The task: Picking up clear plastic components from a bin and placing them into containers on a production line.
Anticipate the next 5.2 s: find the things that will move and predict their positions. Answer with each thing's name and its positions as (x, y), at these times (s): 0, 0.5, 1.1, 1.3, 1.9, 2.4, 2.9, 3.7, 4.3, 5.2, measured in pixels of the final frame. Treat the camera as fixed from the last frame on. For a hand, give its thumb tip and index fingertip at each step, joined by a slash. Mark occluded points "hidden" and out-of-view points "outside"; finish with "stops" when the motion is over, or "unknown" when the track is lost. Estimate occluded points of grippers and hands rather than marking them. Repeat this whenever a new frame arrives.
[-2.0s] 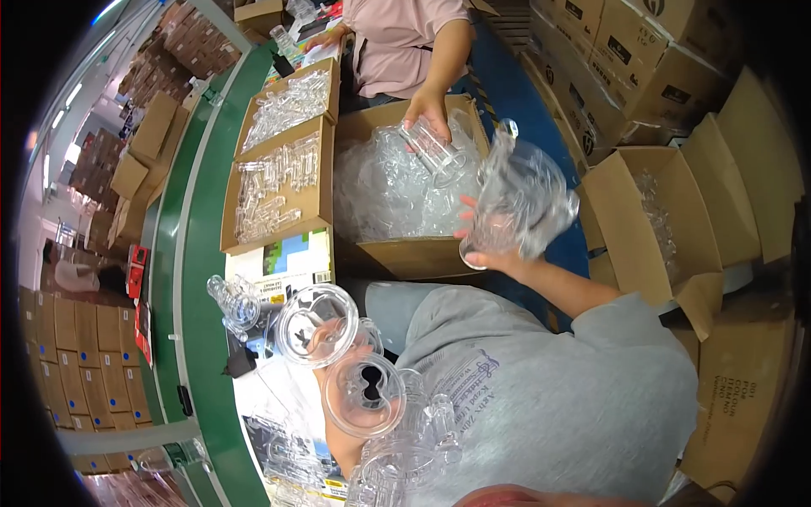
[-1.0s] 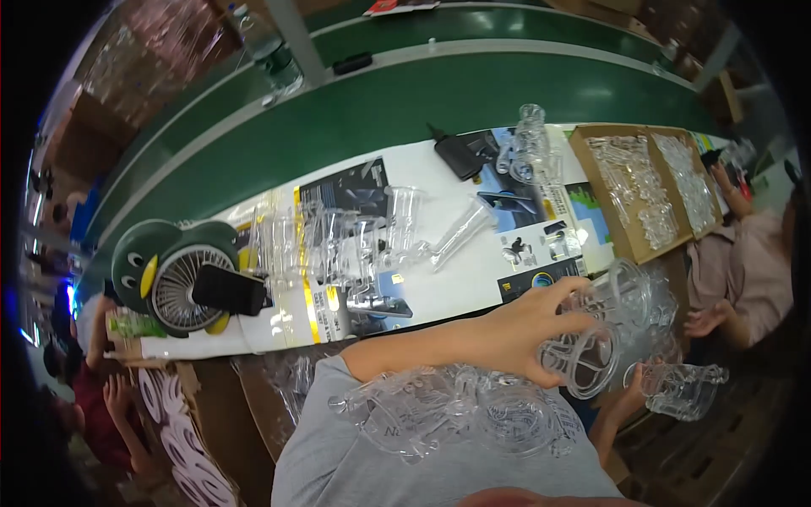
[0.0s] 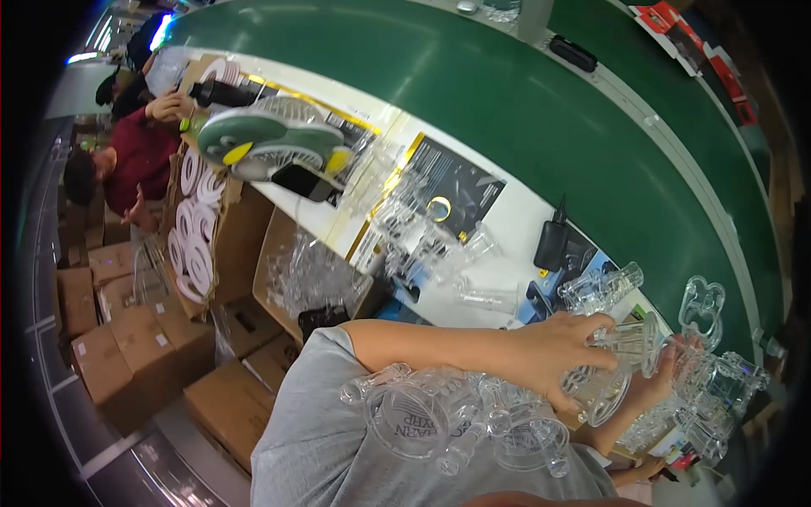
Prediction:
large clear plastic component with side tubes: (713, 395) hidden (700, 468) outside outside outside (224, 470) (234, 458) (214, 444) (196, 410)
small clear plastic component with heart-shaped end: (698, 317) (763, 258) (711, 396) (658, 470) outside outside (261, 488) (257, 469) (234, 456) (216, 425)
pair of clear plastic components with round bases: (615, 365) (599, 448) (605, 465) (590, 489) outside outside outside outside outside (230, 469)
bulky clear plastic component with side tubes: (450, 418) outside (396, 487) (404, 495) outside outside outside outside outside (249, 487)
left hand: (564, 406)/(609, 365) (547, 485)/(593, 446) (519, 494)/(603, 470) (508, 505)/(587, 494) outside outside outside outside outside (234, 468)/(227, 467)
right hand: (672, 349)/(693, 338) (734, 324)/(753, 294) (668, 432)/(696, 424) (626, 480)/(648, 482) outside outside (266, 478)/(253, 473) (263, 466)/(260, 460) (243, 455)/(236, 446) (216, 422)/(211, 414)

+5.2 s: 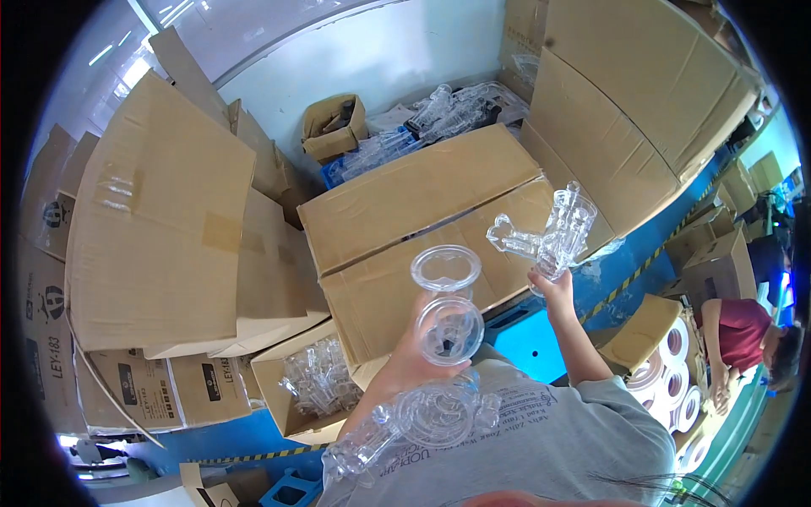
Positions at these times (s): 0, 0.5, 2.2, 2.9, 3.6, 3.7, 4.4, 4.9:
large clear plastic component with side tubes: (566, 229) (555, 212) (464, 226) stops
small clear plastic component with heart-shaped end: (517, 240) (506, 215) (409, 130) (404, 130) (394, 136) (391, 140) (396, 141) (393, 97)
pair of clear plastic components with round bases: (447, 302) (436, 230) hidden hidden hidden hidden hidden hidden
bulky clear plastic component with side tubes: (416, 425) (373, 334) hidden hidden hidden hidden hidden hidden
left hand: (460, 363)/(458, 308) (440, 289)/(449, 239) unknown
right hand: (532, 275)/(542, 258) (514, 251)/(532, 230) (425, 147)/(431, 145) (421, 147)/(427, 139) (399, 148)/(408, 129) (396, 155)/(404, 135) (401, 155)/(408, 134) (404, 105)/(405, 111)

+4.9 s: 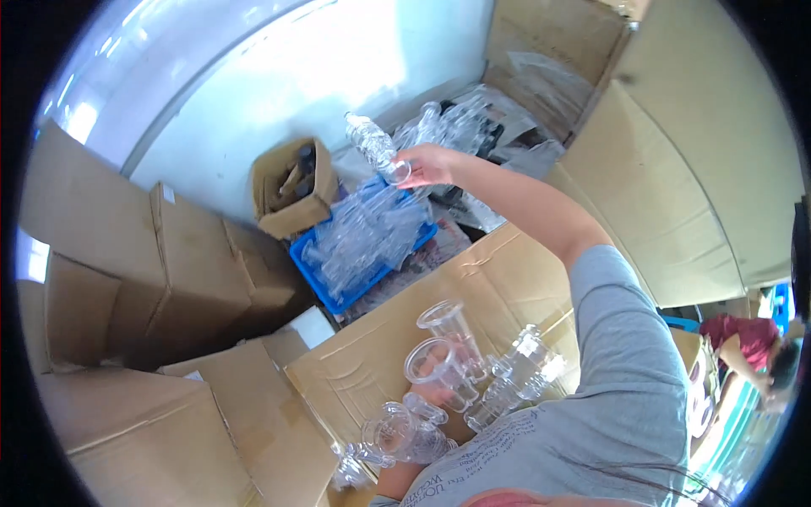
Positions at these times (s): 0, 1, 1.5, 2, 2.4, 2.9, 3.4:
small clear plastic component with heart-shaped end: (376, 146) (535, 295) stops
pair of clear plastic components with round bases: hidden (435, 369) (410, 407) (385, 352) (383, 357) (396, 349) (379, 354)
bulky clear plastic component with side tubes: hidden (394, 428) (380, 461) (349, 426) (345, 426) (352, 412) (330, 413)
right hand: (398, 161)/(397, 164) (559, 329)/(571, 303) (578, 328)/(590, 305) (593, 419)/(607, 408) (527, 466)/(526, 464) (557, 438)/(567, 427) unknown

